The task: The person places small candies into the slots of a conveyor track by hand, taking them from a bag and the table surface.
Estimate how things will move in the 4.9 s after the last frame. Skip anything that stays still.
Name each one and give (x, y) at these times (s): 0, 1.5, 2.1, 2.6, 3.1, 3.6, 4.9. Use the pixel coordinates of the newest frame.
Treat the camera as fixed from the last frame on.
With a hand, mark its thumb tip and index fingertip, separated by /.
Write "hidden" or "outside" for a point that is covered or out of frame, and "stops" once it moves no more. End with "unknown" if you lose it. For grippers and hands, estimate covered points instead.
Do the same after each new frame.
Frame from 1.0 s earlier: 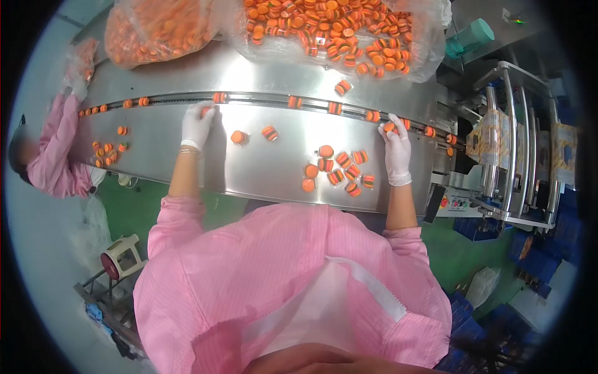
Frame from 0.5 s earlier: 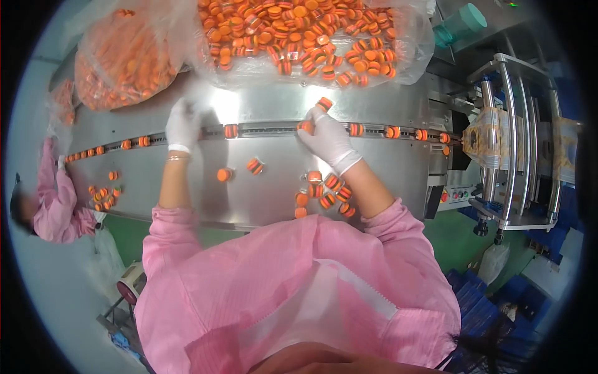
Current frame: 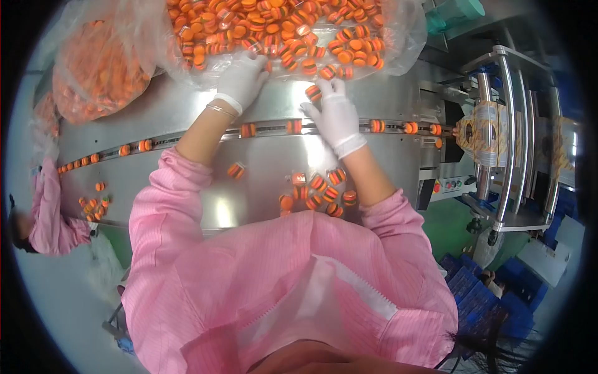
orange striped candy: (314, 93) (342, 153) (343, 153) (344, 152) (343, 151) (344, 153) (331, 155)
orange striped candy: hidden (260, 72) (214, 147) (269, 170) (269, 170) (269, 170) hidden
orange striped candy: hidden hidden hidden hidden (193, 136) (161, 145) (161, 145)
orange striped candy: hidden hidden hidden hidden (202, 123) (171, 172) (170, 174)
left hand: (266, 73)/(260, 66) (264, 66)/(257, 61) (207, 142)/(208, 131) (228, 45)/(223, 29) (202, 132)/(198, 123) (177, 174)/(167, 172) (176, 171)/(163, 165)
right hand: (311, 103)/(319, 87) (341, 160)/(346, 150) (342, 159)/(347, 151) (343, 159)/(349, 149) (342, 158)/(347, 148) (342, 157)/(347, 148) (321, 17)/(329, 5)

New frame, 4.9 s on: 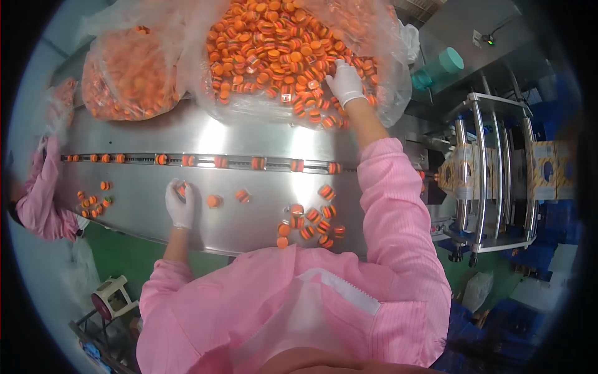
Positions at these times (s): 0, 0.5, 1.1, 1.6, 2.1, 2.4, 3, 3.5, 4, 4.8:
orange striped candy: (181, 189) (180, 190) (181, 189) (181, 190) (176, 187) (157, 157) hidden hidden hidden hidden
orange striped candy: hidden hidden (337, 67) (352, 90) (315, 150) (298, 161) (321, 162) (347, 167) hidden hidden
orange striped candy: hidden hidden hidden hidden hidden hidden hidden (302, 104) (204, 131) hidden
orange striped candy: hidden hidden hidden hidden hidden hidden hidden hidden (318, 119) (302, 189)
left hand: (187, 187)/(176, 180) (187, 187)/(177, 179) (187, 186)/(178, 180) (188, 186)/(178, 179) (181, 185)/(176, 179) (153, 157)/(150, 151) (268, 113)/(261, 101) (303, 116)/(299, 108) (199, 130)/(202, 125) (225, 99)/(231, 92)
right hand: (328, 74)/(336, 65) (323, 71)/(336, 62) (329, 72)/(338, 60) (360, 85)/(349, 72) (311, 152)/(309, 150) (296, 169)/(292, 161) (316, 169)/(320, 159) (321, 121)/(311, 116) (317, 127)/(321, 115) (295, 198)/(295, 190)

